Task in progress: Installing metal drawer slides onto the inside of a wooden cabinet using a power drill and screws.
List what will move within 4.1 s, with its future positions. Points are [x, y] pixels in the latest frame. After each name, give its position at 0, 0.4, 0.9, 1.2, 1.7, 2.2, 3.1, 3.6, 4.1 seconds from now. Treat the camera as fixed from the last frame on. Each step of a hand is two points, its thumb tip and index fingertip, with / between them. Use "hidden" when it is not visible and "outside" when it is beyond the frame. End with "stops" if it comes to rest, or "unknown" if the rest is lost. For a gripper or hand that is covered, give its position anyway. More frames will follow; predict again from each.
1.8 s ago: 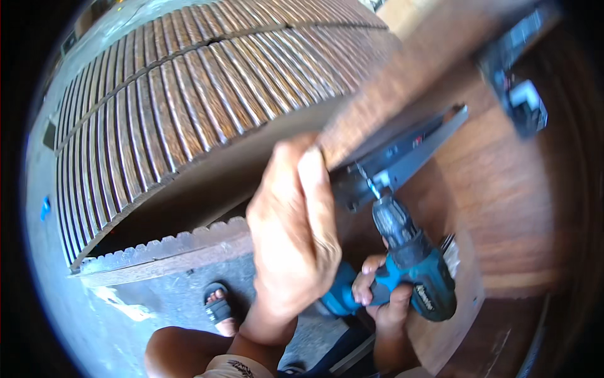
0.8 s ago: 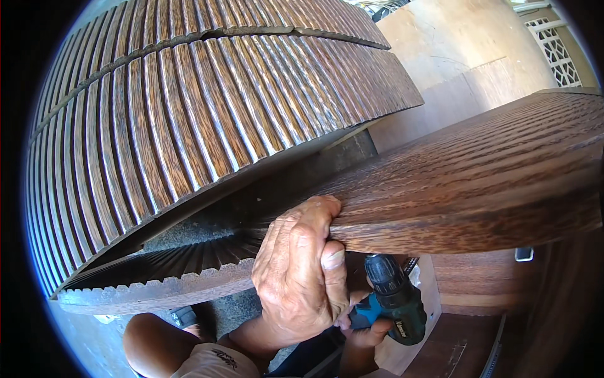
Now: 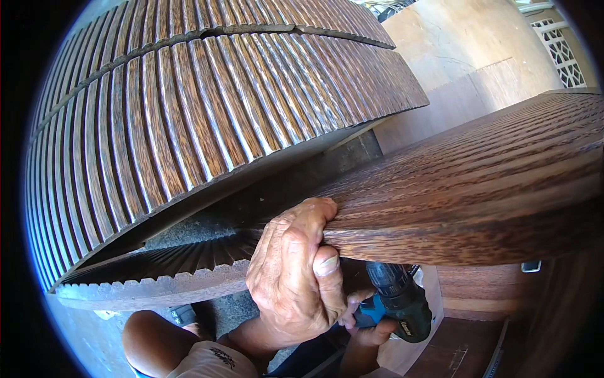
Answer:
teal cordless drill: [401, 307] [396, 306] [389, 309] [384, 310] [390, 317] [389, 322] outside [427, 375] [423, 376]
left hand: [327, 245]/[331, 205] [336, 241]/[328, 201] [325, 232]/[330, 191] [318, 229]/[322, 191] [319, 230]/[327, 191] [319, 230]/[325, 191] [344, 233]/[361, 207] [352, 220]/[356, 196] [375, 316]/[378, 313]
right hand: [390, 331]/[357, 297] [376, 328]/[358, 281] [352, 302]/[353, 285] [341, 299]/[339, 288] [353, 307]/[341, 305] [357, 306]/[343, 302] [431, 377]/[419, 366] [423, 366]/[425, 359] [405, 371]/[418, 366]

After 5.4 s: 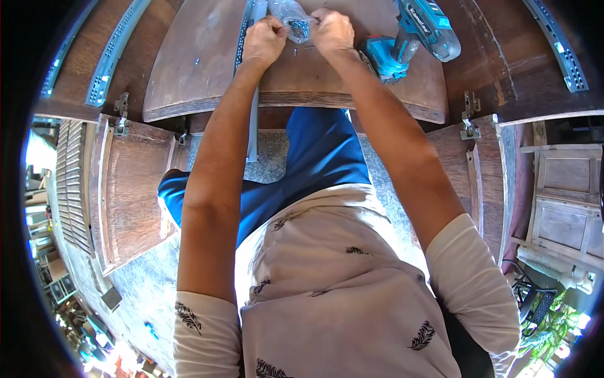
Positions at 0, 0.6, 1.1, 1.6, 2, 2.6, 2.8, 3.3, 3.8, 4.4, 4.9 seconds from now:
clear plastic bag of screws: [293, 21] [291, 20] [290, 17] [286, 16] [284, 16] [284, 12] [283, 12] [286, 13] [285, 13] [285, 12] [284, 8]
left hand: [283, 30]/[279, 30] [280, 28]/[275, 28] [272, 32]/[266, 32] [269, 30]/[263, 30] [271, 30]/[265, 30] [274, 28]/[268, 30] [272, 28]/[266, 30] [272, 32]/[267, 33] [273, 34]/[267, 35] [273, 32]/[268, 32] [275, 28]/[269, 29]
right hand: [309, 27]/[316, 13] [309, 18]/[308, 7] [306, 24]/[296, 20] [304, 19]/[294, 14] [304, 20]/[294, 17] [303, 19]/[297, 18] [303, 18]/[297, 18] [305, 19]/[299, 21] [308, 23]/[305, 23] [305, 17]/[302, 19] [304, 16]/[299, 16]

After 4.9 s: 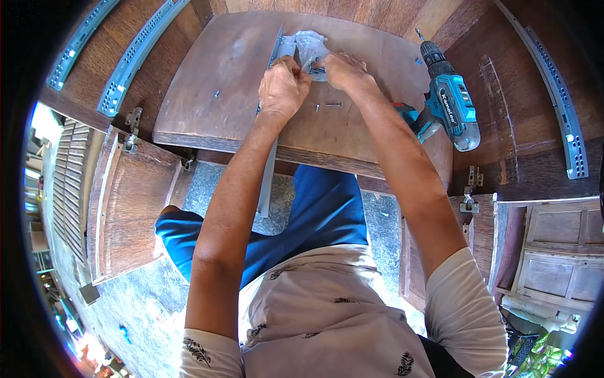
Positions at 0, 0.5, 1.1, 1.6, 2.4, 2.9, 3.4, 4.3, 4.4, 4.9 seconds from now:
clear plastic bag of screws: [312, 55] [312, 60] [314, 66] [316, 65] [314, 69] stops
left hand: [301, 77]/[295, 76] [298, 92]/[292, 91] [296, 92]/[289, 93] [305, 95]/[304, 93] [299, 108]/[299, 104] [254, 167]/[259, 157] [247, 206]/[247, 196] [245, 206]/[244, 193] [244, 206]/[241, 192] [268, 226]/[263, 211]
right hand: [330, 67]/[324, 65] [329, 82]/[323, 81] [335, 88]/[321, 79] [336, 97]/[323, 88] [335, 99]/[328, 89] [328, 99]/[324, 90] [332, 99]/[327, 94] [335, 102]/[331, 99] [333, 111]/[328, 108] [272, 215]/[275, 214]

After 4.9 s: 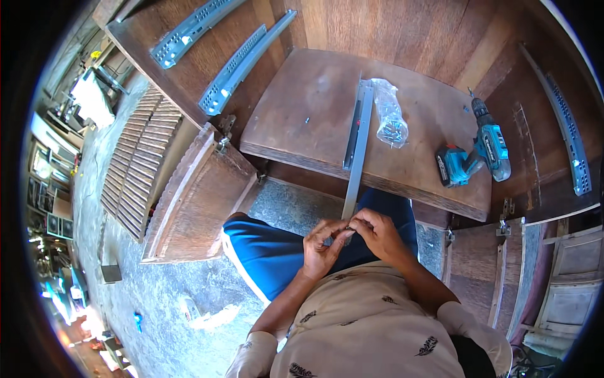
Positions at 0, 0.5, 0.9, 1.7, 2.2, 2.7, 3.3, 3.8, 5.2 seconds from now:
teal cordless drill: [487, 149] [487, 149] [487, 149] [429, 203] [372, 207] [358, 201] [305, 94] [299, 94] [281, 81]
small metal screw: hidden hidden hidden hidden [277, 177] [269, 164] [249, 68] [250, 71] [237, 68]
left hand: [348, 235]/[346, 221] [341, 234]/[343, 227] [333, 227]/[333, 223] [293, 189]/[300, 183] [265, 181]/[274, 170] [260, 166]/[271, 157] [211, 107]/[187, 108] [207, 104]/[185, 114] [205, 102]/[184, 114]
right hand: [353, 226]/[354, 226] [348, 227]/[353, 226] [446, 182]/[478, 174] [438, 218]/[407, 193] [368, 226]/[348, 212] [355, 213]/[339, 195] [303, 85]/[292, 91] [295, 85]/[286, 90] [272, 70]/[264, 79]

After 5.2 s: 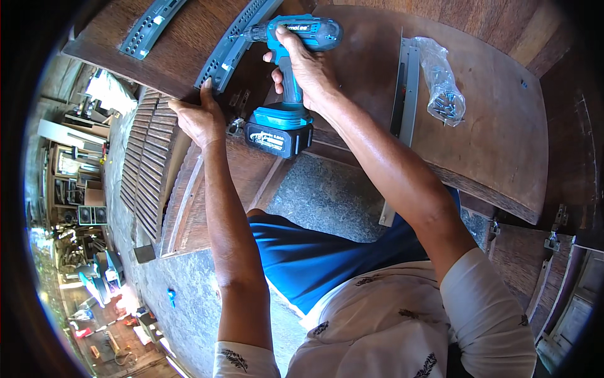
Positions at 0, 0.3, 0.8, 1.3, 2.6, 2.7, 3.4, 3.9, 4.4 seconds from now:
teal cordless drill: [294, 43] [294, 41] [296, 39] [300, 37] [296, 65] [290, 75] [277, 94] [273, 95] [271, 96]
small metal screw: [233, 36] [233, 36] [233, 35] [239, 31] [222, 56] [218, 68] hidden hidden hidden
right hand: [280, 31]/[273, 43] [280, 28]/[274, 43] [285, 27]/[276, 42] [288, 25]/[280, 39] [284, 54]/[277, 63] [276, 67]/[271, 74] [260, 93]/[256, 91] [255, 94]/[252, 95] [253, 95]/[250, 95]

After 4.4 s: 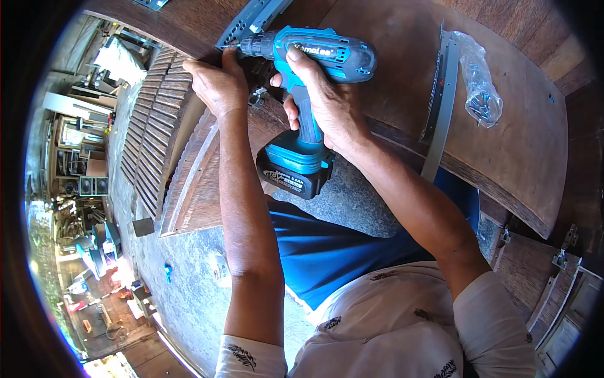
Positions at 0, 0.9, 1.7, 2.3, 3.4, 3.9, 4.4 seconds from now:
teal cordless drill: [311, 63] [306, 67] [306, 66] [307, 68] [349, 65] [362, 70] [365, 72]
small metal screw: hidden hidden hidden [225, 47] [276, 50] [285, 52] [288, 53]
left hand: [229, 49]/[205, 62] [228, 51]/[203, 62] [230, 53]/[205, 63] [231, 57]/[209, 66] [243, 60]/[217, 58] [243, 60]/[214, 57] [243, 59]/[220, 58]
right hand: [292, 58]/[283, 60] [277, 68]/[276, 66] [275, 68]/[278, 73] [282, 75]/[280, 83] [335, 84]/[326, 76] [347, 89]/[339, 73] [342, 86]/[343, 74]

